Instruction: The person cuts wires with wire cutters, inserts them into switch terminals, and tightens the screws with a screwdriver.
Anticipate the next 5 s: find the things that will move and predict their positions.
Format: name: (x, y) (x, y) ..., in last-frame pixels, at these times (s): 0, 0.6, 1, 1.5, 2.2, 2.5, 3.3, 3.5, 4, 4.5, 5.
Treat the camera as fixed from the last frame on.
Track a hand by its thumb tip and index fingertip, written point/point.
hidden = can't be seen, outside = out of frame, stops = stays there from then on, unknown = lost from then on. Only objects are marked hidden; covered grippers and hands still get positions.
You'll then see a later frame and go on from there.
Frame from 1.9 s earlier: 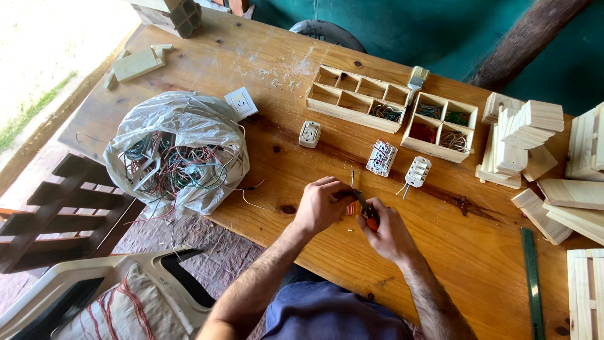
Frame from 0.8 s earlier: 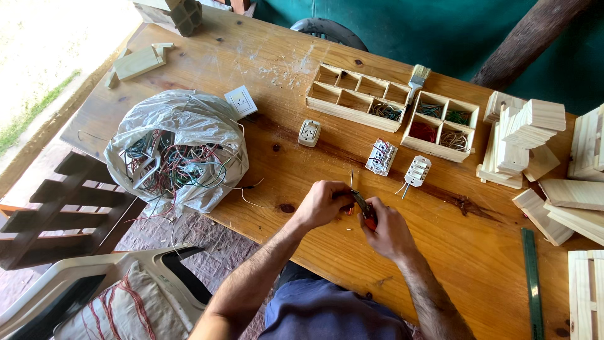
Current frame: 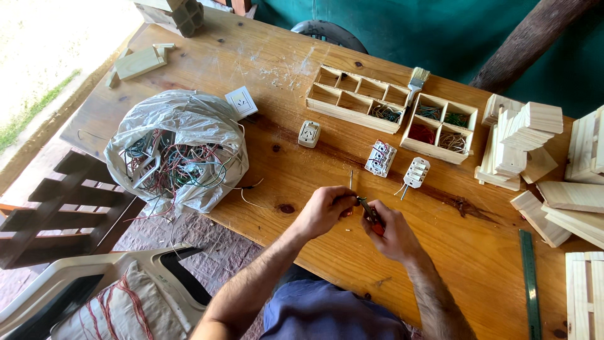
orange-handled wire cutters: (373, 217) (371, 218) (372, 219) (380, 217) (388, 230) (394, 231) (391, 226) stops
dark translucent switch: hidden hidden hidden hidden (324, 211) (324, 211) (324, 211) (324, 211) (327, 214) (327, 203) (325, 194)
short green wire: hidden hidden hidden hidden hidden hidden (315, 214) (318, 212) (349, 230) (359, 226) (326, 198)
left hand: (352, 199)/(357, 203) (357, 203)/(360, 210) (358, 203)/(363, 206) (357, 202)/(363, 206) (323, 200)/(323, 196) (307, 208)/(308, 205) (318, 214)/(315, 211) (310, 211)/(311, 203) (317, 219)/(328, 207) (322, 209)/(331, 192) (311, 200)/(323, 183)
right hand: (360, 223)/(362, 220) (360, 219)/(362, 213) (358, 221)/(362, 218) (363, 221)/(361, 217) (388, 240)/(396, 229) (388, 240)/(405, 220) (316, 217)/(318, 211) (326, 218)/(326, 214) (345, 233)/(347, 229) (362, 229)/(363, 227) (329, 203)/(330, 199)

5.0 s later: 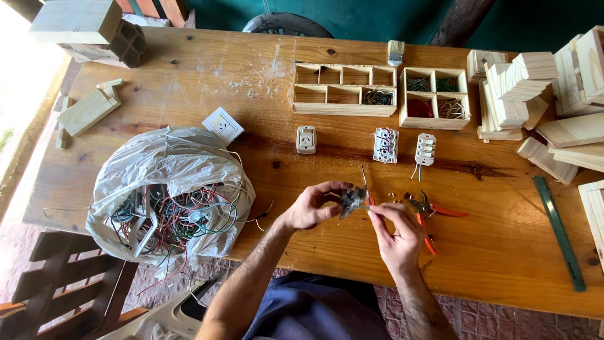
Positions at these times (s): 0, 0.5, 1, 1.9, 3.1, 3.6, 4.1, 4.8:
dark translucent switch: (352, 199) (356, 209) (345, 213) (347, 216) (346, 216) (348, 217) (345, 216) (340, 199)
short green wire: (366, 208) (367, 224) (370, 227) (365, 231) (362, 237) (367, 234) (371, 228) (347, 199)
left hand: (344, 211)/(350, 190) (347, 220)/(349, 203) (339, 223)/(336, 198) (345, 228)/(350, 213) (345, 228)/(351, 213) (346, 232)/(340, 193) (348, 225)/(348, 201) (353, 219)/(330, 195)
right hand: (371, 212)/(372, 208) (377, 229)/(376, 227) (380, 231)/(382, 227) (378, 244)/(377, 240) (358, 235)/(366, 234) (358, 231)/(365, 226) (360, 226)/(367, 214) (369, 212)/(377, 192)

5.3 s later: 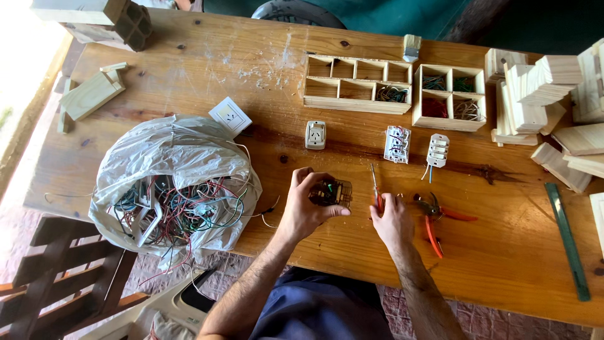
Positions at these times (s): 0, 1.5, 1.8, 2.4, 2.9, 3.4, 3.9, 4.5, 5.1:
red-handled screwdriver: (377, 193) (372, 234) (376, 240) (380, 244) (381, 247) (382, 250) (385, 253) (381, 252) (381, 256)
dark translucent switch: (331, 194) (334, 204) (336, 211) (338, 213) (335, 216) (337, 220) stops
short green wire: (329, 188) (333, 205) (336, 214) (340, 217) (337, 231) (339, 234) (343, 234) (338, 233) (338, 237)
left hand: (348, 211)/(327, 178) (328, 208)/(333, 188) (330, 217)/(338, 197) (334, 221)/(341, 205) (335, 236)/(339, 215) (339, 240)/(340, 216) (341, 239)/(344, 218) (337, 240)/(340, 217) (335, 240)/(339, 219)
right hand: (372, 208)/(383, 198) (371, 243)/(378, 235) (374, 248)/(376, 247) (373, 253)/(383, 245) (371, 255)/(384, 241) (378, 255)/(380, 263) (372, 256)/(387, 246) (371, 254)/(385, 244) (367, 261)/(384, 249)

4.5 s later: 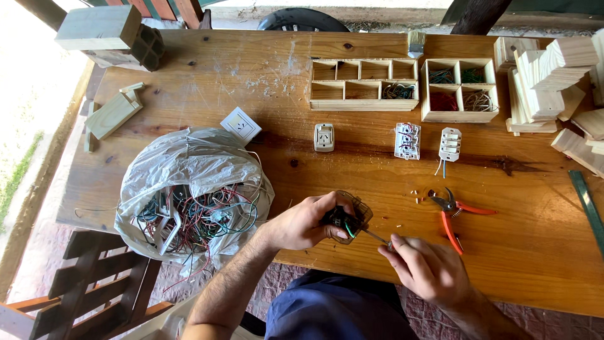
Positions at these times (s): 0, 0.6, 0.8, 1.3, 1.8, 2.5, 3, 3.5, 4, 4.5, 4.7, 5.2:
red-handled screwdriver: (389, 245) (390, 248) (390, 247) (392, 242) (386, 238) (394, 203) hidden hidden hidden (387, 205) stops
dark translucent switch: (346, 217) (346, 218) (347, 219) (346, 218) (345, 217) (346, 203) (353, 201) stops
short green wire: (348, 229) (348, 233) (349, 233) (352, 228) (351, 224) (354, 200) (362, 199) (361, 193) (361, 187) stops
left hand: (347, 236)/(349, 214) (345, 236)/(348, 216) (348, 238)/(349, 217) (349, 234)/(352, 214) (348, 231)/(352, 213) (354, 208)/(350, 194) (361, 206)/(355, 194) (361, 207)/(355, 194) (360, 207)/(355, 192) (355, 205)/(348, 187) (315, 208)/(313, 204) (261, 238)/(258, 234)
right hand: (383, 249)/(396, 238) (380, 257)/(396, 244) (380, 256)/(395, 245) (381, 252)/(397, 239) (380, 245)/(386, 248) (391, 211)/(396, 203) (368, 204)/(371, 191) (357, 197)/(359, 193) (358, 195)/(361, 189) (341, 198)/(344, 196) (309, 203)/(311, 201) (263, 202)/(261, 202)

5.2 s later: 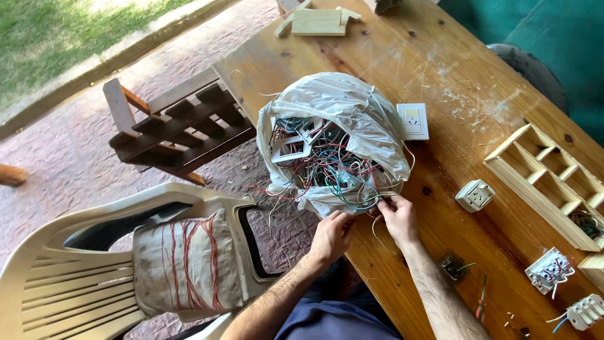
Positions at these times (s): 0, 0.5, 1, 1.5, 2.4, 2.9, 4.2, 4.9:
orange-handled wire cutters: outside outside outside outside outside (485, 339) (467, 286) (463, 282)
red wire: hidden (375, 188) (392, 213) (391, 206) (414, 223) (417, 232) (449, 252) (444, 249)
left hand: (354, 225)/(355, 220) (369, 231)/(370, 218) (390, 221)/(392, 216) (404, 227)/(400, 220) (433, 244)/(432, 245) (452, 251)/(447, 246) (475, 259)/(469, 261) (469, 255)/(468, 258)
right hand: (378, 199)/(375, 197) (376, 185)/(375, 190) (396, 220)/(393, 222) (452, 265)/(451, 260) outside (469, 335)/(480, 326) (454, 284)/(462, 278) (456, 286)/(459, 280)

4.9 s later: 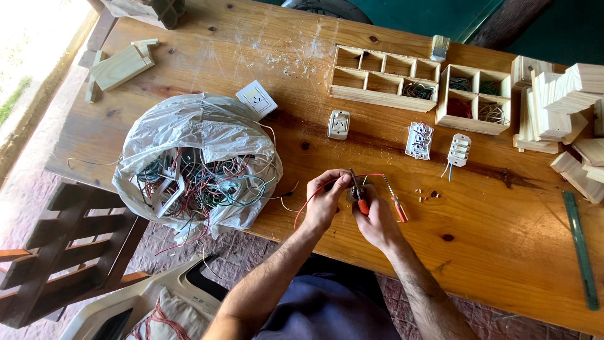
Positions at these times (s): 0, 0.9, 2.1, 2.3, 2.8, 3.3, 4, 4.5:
right hand: (356, 203)/(356, 197) (356, 206)/(354, 197) (358, 206)/(359, 183) (358, 206)/(359, 183) (358, 207)/(361, 186) (359, 204)/(361, 184) (359, 200)/(361, 177) (356, 196)/(359, 179)

